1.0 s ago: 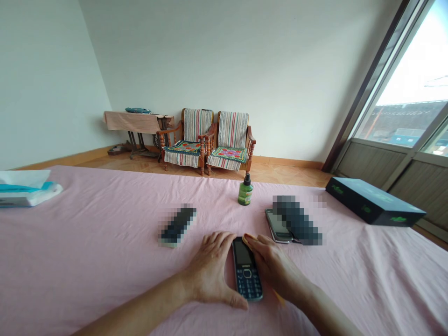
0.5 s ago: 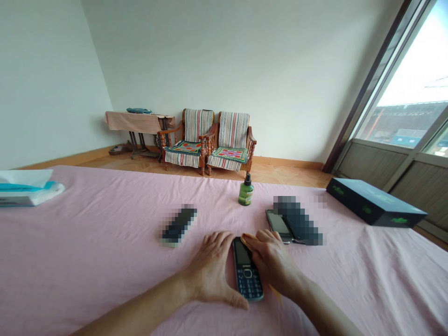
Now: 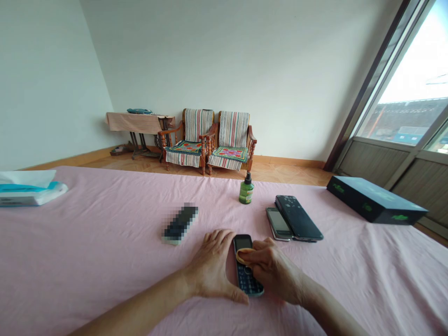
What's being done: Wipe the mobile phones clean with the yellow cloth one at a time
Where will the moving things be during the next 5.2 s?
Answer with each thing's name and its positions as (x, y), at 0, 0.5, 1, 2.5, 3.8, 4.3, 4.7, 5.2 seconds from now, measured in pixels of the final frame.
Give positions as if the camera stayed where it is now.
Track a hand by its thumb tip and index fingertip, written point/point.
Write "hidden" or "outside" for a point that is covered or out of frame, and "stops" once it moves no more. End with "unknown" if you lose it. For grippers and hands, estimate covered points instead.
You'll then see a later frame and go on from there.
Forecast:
yellow cloth: (244, 256) (280, 286) (272, 291) (269, 287) (246, 248) (251, 255) (251, 256) (247, 249)
dark keypad phone: (247, 265) (242, 257) stops
left hand: (249, 305)/(242, 237) (245, 298)/(234, 231) stops
right hand: (255, 265)/(251, 279) (259, 253)/(246, 258) (262, 269)/(247, 267) (254, 251)/(246, 256) (249, 253)/(245, 263) (254, 256)/(251, 267) (255, 256)/(249, 265) (252, 249)/(249, 260)

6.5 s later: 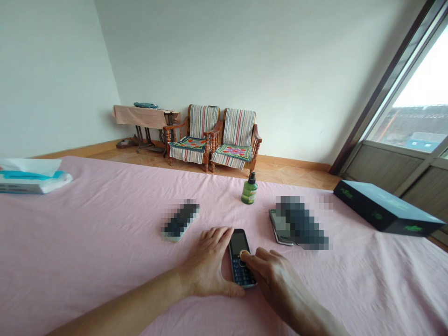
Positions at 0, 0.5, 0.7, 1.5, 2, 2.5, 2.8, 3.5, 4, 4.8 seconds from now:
yellow cloth: (244, 254) (240, 256) (246, 256) (236, 258) (247, 258) (255, 268) (255, 268) (240, 269) (235, 269) (234, 270)
right hand: (252, 264)/(242, 265) (247, 265)/(245, 276) (249, 262)/(250, 279) (243, 266)/(240, 279) (253, 264)/(251, 278) (267, 276)/(261, 290) (266, 274)/(258, 287) (253, 278)/(255, 294) (248, 278)/(250, 293) (245, 275)/(248, 292)

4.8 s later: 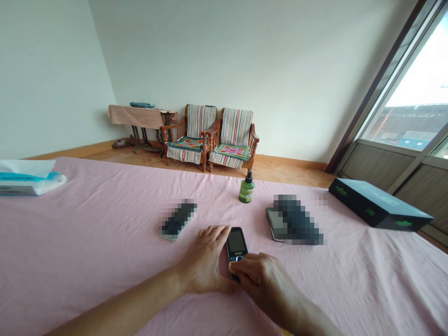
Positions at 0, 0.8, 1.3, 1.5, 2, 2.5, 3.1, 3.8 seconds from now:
yellow cloth: (232, 267) (233, 265) (233, 260) (233, 260) (235, 264) (236, 265) (238, 256) (245, 265)
right hand: (243, 272)/(245, 288) (246, 270)/(235, 276) (244, 266)/(235, 271) (244, 266)/(235, 271) (243, 269)/(235, 274) (248, 271)/(237, 276) (244, 260)/(236, 265) (256, 271)/(248, 282)

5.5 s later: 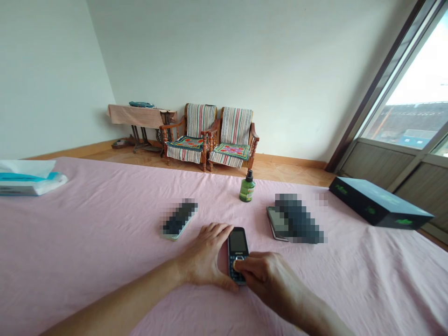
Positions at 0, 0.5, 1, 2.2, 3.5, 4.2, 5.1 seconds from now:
yellow cloth: (237, 265) (242, 268) (235, 267) (254, 267) (234, 269) (231, 269) (247, 274)
right hand: (248, 273)/(246, 287) (255, 275)/(251, 289) (249, 276)/(251, 289) (265, 271)/(262, 285) (251, 279)/(251, 295) (245, 278)/(246, 296) (261, 283)/(261, 298)

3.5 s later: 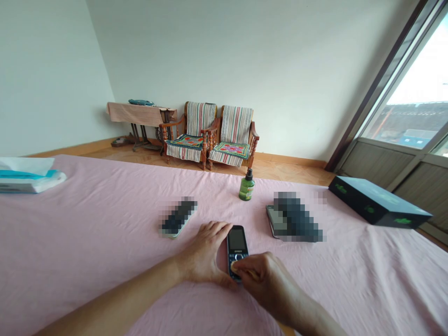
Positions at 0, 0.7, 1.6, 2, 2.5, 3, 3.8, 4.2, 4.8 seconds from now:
yellow cloth: (234, 267) (230, 268) (246, 272) (233, 272) (242, 272) (243, 272) (239, 268) (249, 268) (250, 271)
right hand: (250, 277)/(251, 293) (245, 276)/(245, 294) (261, 281)/(260, 296) (246, 281)/(247, 297) (257, 281)/(258, 293) (260, 282)/(258, 294) (254, 275)/(251, 292) (259, 274)/(249, 283) (260, 275)/(247, 284)

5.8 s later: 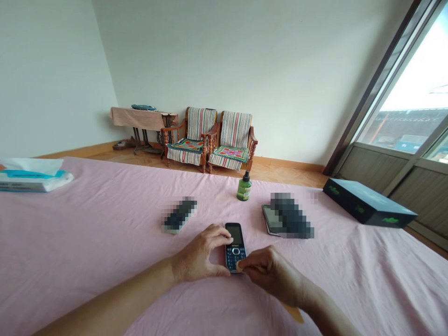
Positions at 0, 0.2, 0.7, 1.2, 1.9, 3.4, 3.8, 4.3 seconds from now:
yellow cloth: (239, 266) (240, 265) (241, 267) (238, 267) (242, 263) (242, 251) (235, 250) (232, 250)
left hand: (232, 281)/(237, 244) (232, 280)/(237, 244) (231, 280)/(237, 243) (231, 278)/(237, 244) (234, 283)/(238, 245) (233, 278)/(238, 245) (234, 278)/(238, 246) (235, 282)/(234, 226)
right hand: (250, 270)/(245, 285) (251, 270)/(253, 286) (248, 269)/(247, 286) (248, 271)/(248, 288) (247, 267)/(247, 285) (244, 255)/(240, 266) (240, 258)/(241, 272) (239, 258)/(236, 269)

